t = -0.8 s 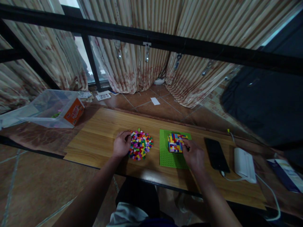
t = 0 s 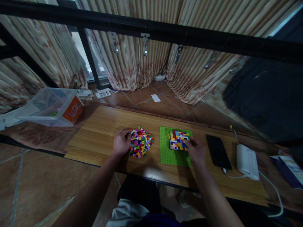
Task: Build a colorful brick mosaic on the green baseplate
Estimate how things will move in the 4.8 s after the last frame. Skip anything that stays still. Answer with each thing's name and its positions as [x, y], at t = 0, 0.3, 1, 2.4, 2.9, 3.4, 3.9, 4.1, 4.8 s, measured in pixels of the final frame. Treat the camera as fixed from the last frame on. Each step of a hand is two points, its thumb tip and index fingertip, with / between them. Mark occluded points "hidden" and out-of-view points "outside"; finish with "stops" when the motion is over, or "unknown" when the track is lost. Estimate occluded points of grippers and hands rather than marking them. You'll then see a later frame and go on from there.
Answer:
small lavender brick: hidden hidden [149, 144] [185, 143] [185, 143] hidden hidden hidden hidden
right hand: [186, 140]/[188, 138] [185, 139]/[187, 138] [151, 146]/[148, 143] [187, 144]/[186, 143] [186, 143]/[186, 142] [185, 144]/[186, 142] [138, 145]/[137, 142] [138, 143]/[136, 144] [184, 141]/[183, 141]

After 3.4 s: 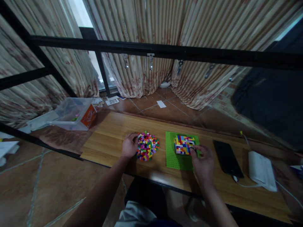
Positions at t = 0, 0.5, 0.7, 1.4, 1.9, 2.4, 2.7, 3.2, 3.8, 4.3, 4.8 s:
right hand: [190, 148]/[191, 147] [144, 149]/[143, 146] [144, 147]/[142, 147] [189, 145]/[187, 145] [188, 144]/[184, 144] [188, 145]/[183, 143] [190, 151]/[183, 144] [189, 153]/[185, 144] [153, 146]/[149, 145] [147, 139]/[144, 139] [147, 140]/[145, 141]

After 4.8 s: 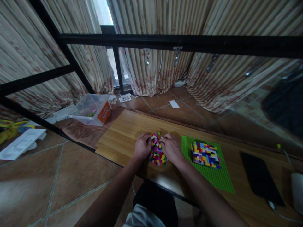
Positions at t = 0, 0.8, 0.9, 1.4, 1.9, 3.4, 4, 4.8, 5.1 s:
small toy brick: hidden [187, 149] [202, 152] [208, 152] [208, 155] hidden hidden hidden hidden
small blue brick: hidden hidden hidden hidden hidden [169, 156] [192, 159] [212, 162] [212, 157]
right hand: [161, 142]/[159, 143] [189, 149]/[185, 151] [203, 153]/[199, 153] [209, 154]/[204, 154] [209, 159]/[206, 154] [170, 158]/[168, 157] [196, 165]/[190, 157] [214, 163]/[212, 164] [214, 160]/[213, 159]

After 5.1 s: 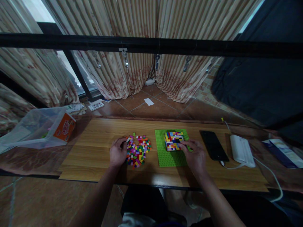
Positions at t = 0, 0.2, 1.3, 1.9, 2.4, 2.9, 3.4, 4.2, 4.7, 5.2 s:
small toy brick: hidden hidden hidden hidden [142, 159] [169, 147] [175, 140] [176, 137] hidden hidden
right hand: [181, 145]/[181, 144] [179, 143]/[180, 143] [184, 142]/[184, 141] [154, 160]/[150, 158] [143, 159]/[141, 161] [172, 149]/[168, 147] [176, 141]/[174, 141] [178, 140]/[177, 137] [176, 138]/[178, 135] [176, 138]/[179, 135]

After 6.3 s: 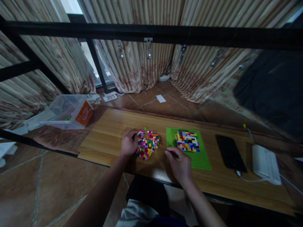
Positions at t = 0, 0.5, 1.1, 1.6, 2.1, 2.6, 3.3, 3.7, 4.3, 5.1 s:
small toy brick: [166, 150] [187, 140] [186, 139] [185, 137] hidden hidden hidden hidden hidden hidden
right hand: [167, 152]/[166, 151] [189, 142]/[186, 140] [188, 141]/[184, 138] [188, 142]/[183, 136] [188, 139]/[187, 136] [188, 138]/[188, 136] [188, 139]/[188, 136] [186, 138]/[187, 136] [165, 139]/[164, 136] [167, 144]/[166, 144]

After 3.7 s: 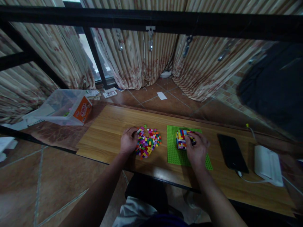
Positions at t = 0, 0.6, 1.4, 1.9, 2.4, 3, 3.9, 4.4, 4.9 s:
small red brick: hidden hidden [166, 141] [197, 146] [187, 138] [185, 139] hidden hidden hidden
right hand: [187, 137]/[188, 134] [166, 137]/[164, 134] [167, 142]/[166, 142] [198, 147]/[197, 144] [188, 139]/[187, 138] [186, 140]/[185, 139] [189, 136]/[194, 134] [189, 136]/[195, 134] [155, 155]/[150, 151]

